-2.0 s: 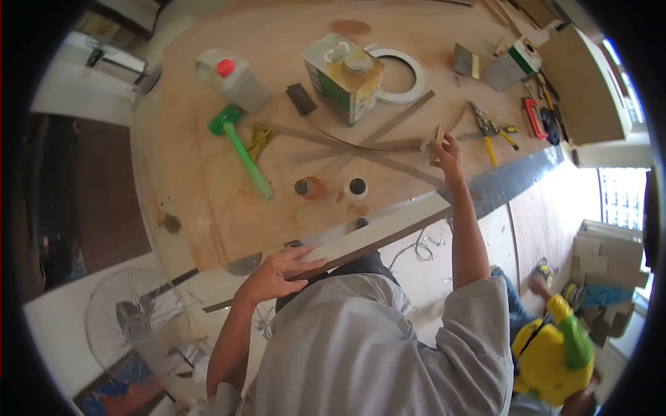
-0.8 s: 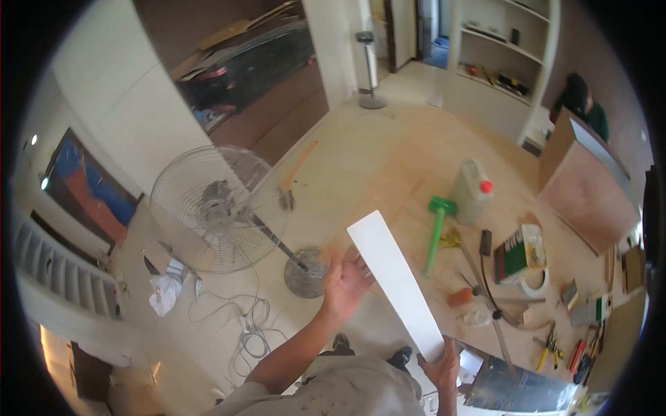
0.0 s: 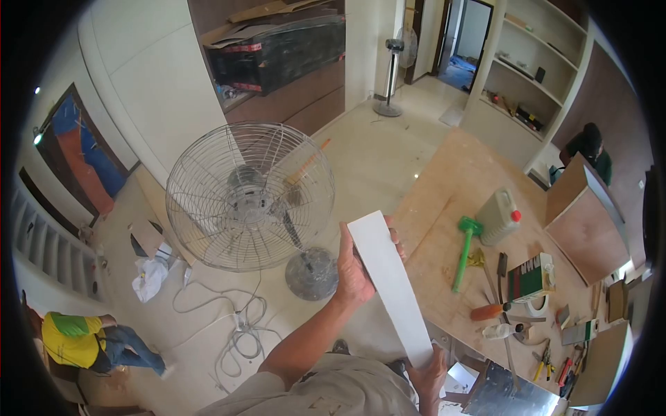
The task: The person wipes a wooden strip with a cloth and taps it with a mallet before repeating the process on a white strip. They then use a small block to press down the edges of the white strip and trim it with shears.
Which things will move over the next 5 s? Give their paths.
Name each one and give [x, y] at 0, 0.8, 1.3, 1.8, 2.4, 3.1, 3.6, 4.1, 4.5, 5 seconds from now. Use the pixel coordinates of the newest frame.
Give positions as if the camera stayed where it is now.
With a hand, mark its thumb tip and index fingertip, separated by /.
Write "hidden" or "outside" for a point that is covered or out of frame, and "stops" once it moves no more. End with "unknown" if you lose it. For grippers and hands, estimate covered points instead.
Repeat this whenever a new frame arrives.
long board with white and wood-grain faces: [394, 291] [413, 302] [401, 286] [389, 289] [382, 284] [389, 254] [400, 263] [382, 281] [382, 285] [381, 288]
green mallet: [465, 250] [465, 250] [465, 250] [465, 250] [465, 250] [465, 250] [465, 250] [465, 244] [457, 249] [424, 268]
left hand: [336, 223]/[389, 222] [376, 224]/[419, 229] [337, 212]/[396, 203] [319, 210]/[376, 202] [311, 211]/[372, 199] [413, 284]/[408, 234] [399, 276]/[394, 255] [384, 292]/[373, 283] stops
right hand: [410, 362]/[431, 345] [405, 369]/[425, 352] [405, 362]/[430, 343] [395, 366]/[429, 346] [399, 367]/[426, 345] [397, 331]/[424, 310] [441, 296]/[448, 293] [459, 253]/[455, 258] [449, 270]/[452, 274] [428, 297]/[435, 296]

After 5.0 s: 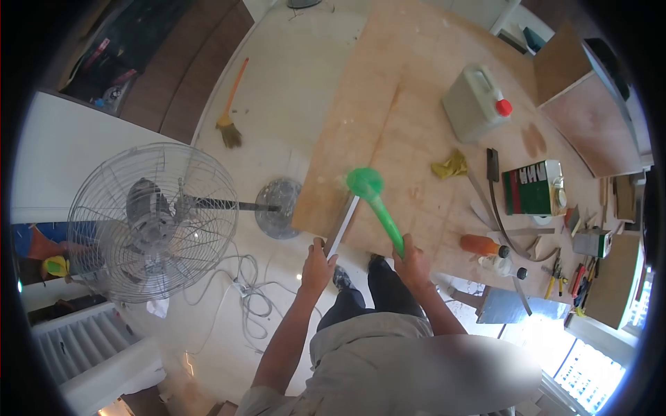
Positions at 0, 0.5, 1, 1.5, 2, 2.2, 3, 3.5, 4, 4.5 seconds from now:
long board with white and wood-grain faces: [333, 245] [333, 244] [333, 243] [330, 241] [317, 265] [325, 256] [328, 285] [322, 284] [327, 235] [328, 228]
green mallet: [380, 208] [387, 194] [369, 225] [360, 240] [403, 208] [398, 180] [392, 225] [392, 225] [398, 182] [397, 200]
left hand: [336, 256]/[322, 245] [335, 256]/[322, 242] [333, 256]/[319, 238] [337, 260]/[322, 241] [328, 292]/[328, 277] [335, 290]/[334, 275] [298, 289]/[328, 290] [310, 342]/[311, 319] [322, 273]/[312, 256] [320, 273]/[309, 258]
right hand: [394, 248]/[403, 245] [401, 244]/[409, 235] [391, 270]/[398, 262] [388, 284]/[392, 273] [412, 251]/[422, 244] [411, 223]/[418, 213] [345, 252]/[339, 249] [350, 245]/[349, 244] [401, 215]/[414, 198] [393, 225]/[400, 233]

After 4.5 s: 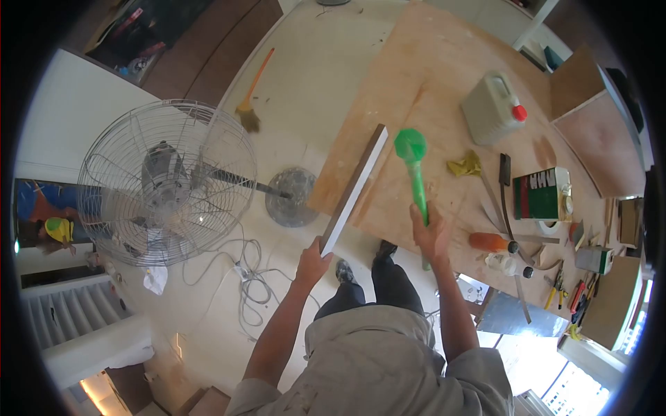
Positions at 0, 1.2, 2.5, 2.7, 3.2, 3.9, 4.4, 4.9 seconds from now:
long board with white and wood-grain faces: [343, 211] [340, 212] [384, 205] [306, 206] [353, 268] [342, 245] [344, 227] [400, 337]
green mallet: [417, 184] [375, 231] [428, 183] stops
left hand: [331, 254]/[322, 239] [329, 256]/[324, 241] [318, 285]/[302, 246] [341, 297]/[337, 252] [329, 277]/[375, 245] [349, 318]/[374, 268] [355, 317]/[365, 262] [269, 246]/[319, 191]
right hand: [411, 208]/[416, 218] [377, 262]/[388, 263] [359, 246]/[375, 241] [333, 283]/[347, 276] [416, 334]/[428, 318] [434, 341]/[428, 350] [434, 329]/[429, 324] [488, 387]/[474, 376]

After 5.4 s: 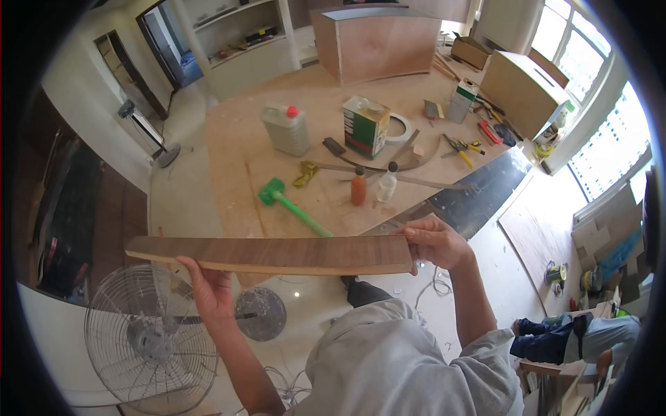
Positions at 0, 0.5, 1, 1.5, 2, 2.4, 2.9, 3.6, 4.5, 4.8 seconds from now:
long board with white and wood-grain faces: [273, 255] [227, 262] [233, 261] [245, 263] [251, 269] [232, 252] [218, 254] [240, 221] [242, 229] [275, 231]
green mallet: [292, 208] [292, 208] [292, 208] [292, 208] [292, 208] [292, 208] [292, 208] [292, 208] [272, 172] [276, 178]
left hand: [180, 260]/[194, 241] [218, 270]/[221, 261] [216, 292]/[200, 257] [192, 295]/[171, 259] [197, 314]/[181, 253] [186, 266]/[183, 248] [189, 236]/[171, 229] [212, 203]/[210, 202] [209, 201]/[213, 203] [241, 211]/[248, 215]
right hand: [410, 230]/[390, 238] [404, 219]/[391, 221] [396, 229]/[391, 233] [396, 237]/[390, 241] [388, 252]/[383, 252] [372, 253]/[369, 257] [328, 276]/[327, 263] [321, 233]/[319, 215] [273, 183]/[278, 177] [310, 249]/[309, 223]

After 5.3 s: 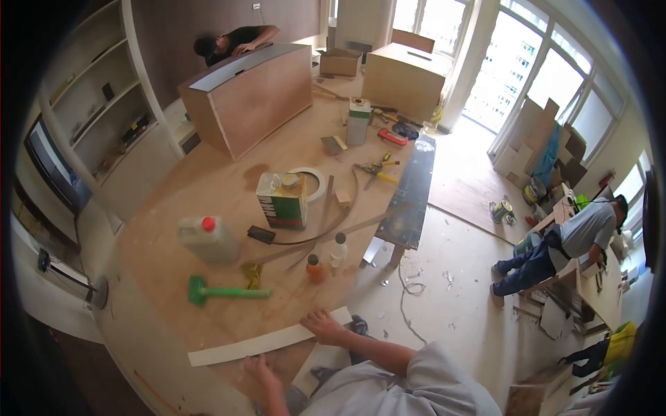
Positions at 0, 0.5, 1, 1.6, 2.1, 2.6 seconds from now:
yellow-handled shears: [377, 171] [377, 171] [377, 171] [382, 166] [454, 258] [494, 313]
left hand: [262, 354]/[253, 353] [288, 373]/[287, 374] [355, 369]/[353, 377] [350, 351]/[341, 353] [467, 247]/[463, 227] [496, 310]/[494, 296]
right hand: [316, 333]/[301, 320] [382, 280]/[378, 276] [384, 185]/[386, 157] [391, 178]/[394, 172] [469, 275]/[468, 258] [504, 330]/[504, 315]

